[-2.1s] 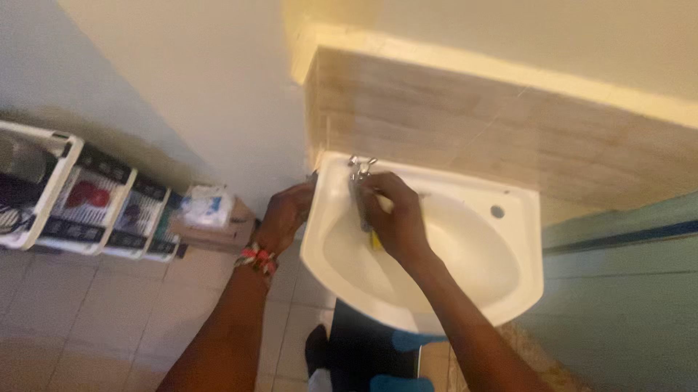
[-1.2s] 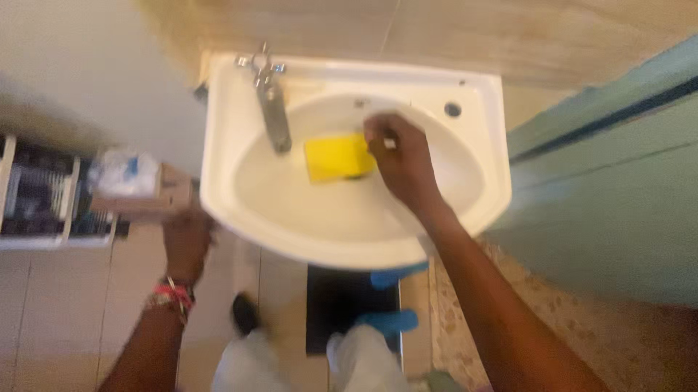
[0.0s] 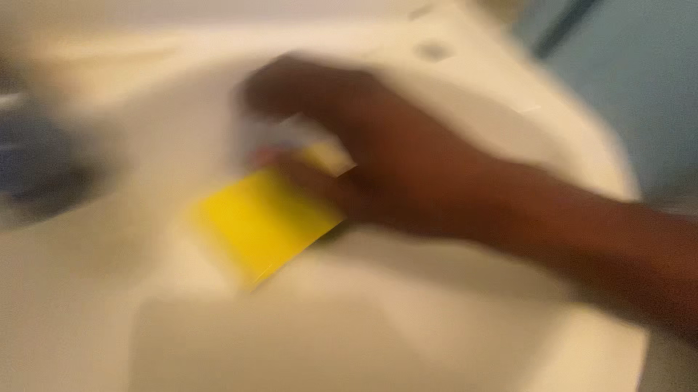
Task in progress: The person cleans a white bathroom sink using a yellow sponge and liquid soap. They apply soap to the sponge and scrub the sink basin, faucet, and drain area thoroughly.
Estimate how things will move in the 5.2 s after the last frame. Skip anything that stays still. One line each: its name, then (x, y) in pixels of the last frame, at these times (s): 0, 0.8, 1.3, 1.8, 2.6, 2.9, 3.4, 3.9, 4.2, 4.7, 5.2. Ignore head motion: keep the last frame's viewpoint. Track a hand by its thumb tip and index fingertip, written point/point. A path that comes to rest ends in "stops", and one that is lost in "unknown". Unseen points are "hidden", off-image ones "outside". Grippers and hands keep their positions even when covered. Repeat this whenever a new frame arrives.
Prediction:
yellow sponge with green scouring side: (270, 216) (270, 216) (270, 216) (270, 216) (270, 216) (270, 216) (270, 216) (373, 174) (376, 177) (362, 189) (333, 181)
clear pump soap bottle: hidden (300, 150) (355, 155) (379, 192) (407, 205) (425, 215) (429, 216) (434, 213) (437, 205) (440, 226) (413, 221)
left hand: (255, 245)/(242, 223) (334, 197)/(320, 137) (381, 185)/(360, 136) (347, 175)/(354, 160) (379, 151)/(375, 154) (382, 226)/(389, 206) (420, 269)/(424, 225) (389, 184)/(387, 155) (364, 198)/(372, 164) (359, 183)/(357, 188) (334, 182)/(334, 178)
right hand: (278, 165)/(265, 113) (364, 84)/(347, 88) (391, 138)/(366, 150) (410, 178)/(397, 184) (399, 164)/(404, 104) (404, 158)/(408, 127) (411, 152)/(417, 131) (422, 156)/(437, 116) (421, 152)/(438, 107) (409, 170)/(416, 138) (378, 169)/(380, 126)

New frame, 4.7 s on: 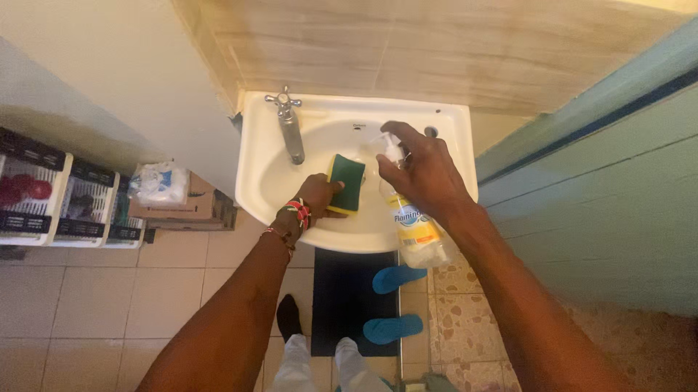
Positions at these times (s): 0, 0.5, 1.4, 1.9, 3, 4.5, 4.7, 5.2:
yellow sponge with green scouring side: (346, 184) (312, 178) (331, 182) (328, 177) (335, 184) (328, 187) stops
clear pump soap bottle: (411, 212) (385, 208) (371, 194) (368, 197) (365, 198) (314, 85) (266, 94) (218, 77)
left hand: (341, 178)/(340, 183) (316, 178)/(317, 174) (322, 208)/(322, 199) (335, 206)/(330, 191) (328, 189)/(324, 188) (333, 205)/(323, 206) (330, 205)/(321, 206) (294, 178)/(286, 186)
right hand: (379, 159)/(385, 128) (349, 159)/(350, 117) (362, 199)/(383, 122) (360, 197)/(367, 141) (359, 187)/(358, 129) (306, 77)/(334, 17) (252, 92)/(273, 41) (198, 77)/(237, 38)

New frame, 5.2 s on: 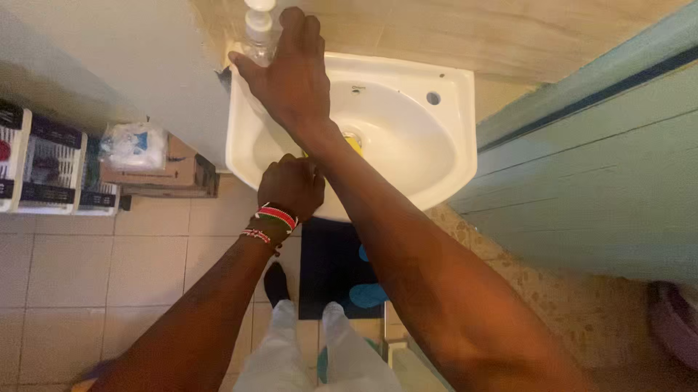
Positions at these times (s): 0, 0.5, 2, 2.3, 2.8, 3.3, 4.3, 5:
yellow sponge with green scouring side: (342, 147) (342, 147) (361, 194) (319, 171) (327, 163) (405, 177) (382, 163) (359, 168)
clear pump soap bottle: (258, 60) (304, 100) stops
left hand: (322, 172)/(312, 179) (340, 194)/(335, 192) (341, 203)/(340, 200) (340, 204)/(333, 192) (340, 199)/(340, 199) (338, 204)/(333, 208) (339, 204)/(333, 210) (343, 209)/(332, 214)
right hand: (237, 59)/(284, 20) (286, 103)/(352, 55) (354, 211)/(345, 201) (319, 181)/(311, 171) (320, 176)/(317, 156) (381, 184)/(383, 169) (354, 168)/(359, 144) (337, 177)/(334, 159)

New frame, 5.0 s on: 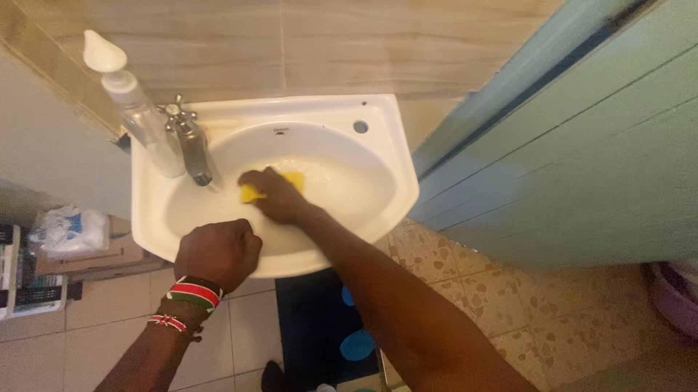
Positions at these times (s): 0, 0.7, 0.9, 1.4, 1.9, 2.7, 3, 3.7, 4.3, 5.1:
yellow sponge with green scouring side: (273, 187) (320, 191) (301, 225) (328, 166) (325, 178) (279, 155) (289, 153) (229, 199) (212, 206) (222, 214)
left hand: (255, 236)/(247, 245) (247, 234)/(236, 248) (246, 236)/(235, 250) (242, 235)/(231, 249) (247, 250)/(237, 257) (242, 234)/(232, 247) (246, 237)/(234, 250) (248, 237)/(241, 244) (255, 232)/(245, 243) (250, 234)/(238, 225)
right hand: (255, 202)/(247, 184) (306, 210)/(304, 203) (300, 232)/(304, 224) (313, 190)/(312, 172) (308, 200)/(305, 169) (266, 184)/(264, 158) (268, 175)/(267, 151) (235, 224)/(218, 210) (217, 218)/(213, 208) (236, 228)/(228, 219)

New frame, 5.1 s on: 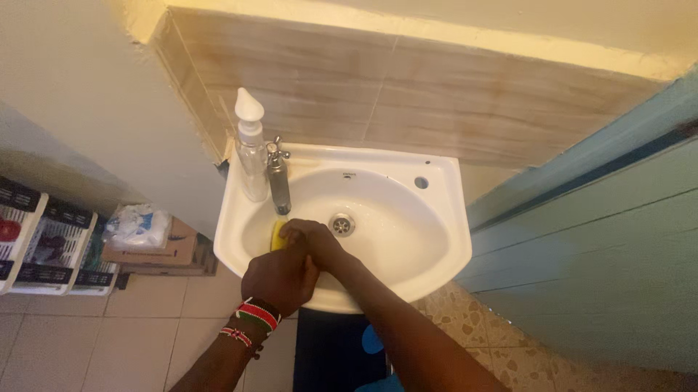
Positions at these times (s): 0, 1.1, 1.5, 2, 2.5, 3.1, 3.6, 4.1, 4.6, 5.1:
yellow sponge with green scouring side: (282, 234) (370, 229) (369, 228) (371, 219) (366, 215) (362, 224) (333, 255) (323, 271) (338, 279) (391, 214)
left hand: (312, 260)/(301, 249) (308, 257)/(295, 271) (309, 259)/(295, 271) (313, 259)/(298, 270) (307, 252)/(295, 266) (307, 251)/(293, 266) (310, 254)/(297, 264) (312, 251)/(299, 260) (308, 252)/(295, 258) (306, 255)/(294, 267)
right hand: (292, 249)/(287, 239) (363, 250)/(356, 238) (360, 249)/(356, 238) (359, 242)/(357, 226) (356, 240)/(352, 220) (363, 238)/(355, 232) (326, 272)/(332, 272) (323, 273)/(322, 272) (347, 285)/(346, 281) (381, 239)/(380, 217)

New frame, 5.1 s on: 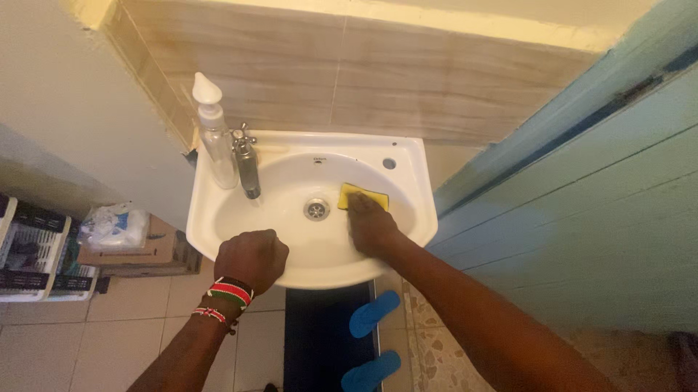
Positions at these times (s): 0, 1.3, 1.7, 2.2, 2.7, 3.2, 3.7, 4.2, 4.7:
yellow sponge with green scouring side: (363, 199) (346, 223) (331, 213) (334, 211) (337, 215) (334, 211) (286, 237) (285, 230) (286, 236)
right hand: (355, 224)/(352, 203) (345, 247)/(337, 226) (318, 234)/(319, 214) (317, 240)/(324, 236) (324, 238)/(325, 230) (315, 234)/(324, 227) (287, 256)/(287, 257) (280, 257)/(281, 254) (287, 261)/(288, 262)

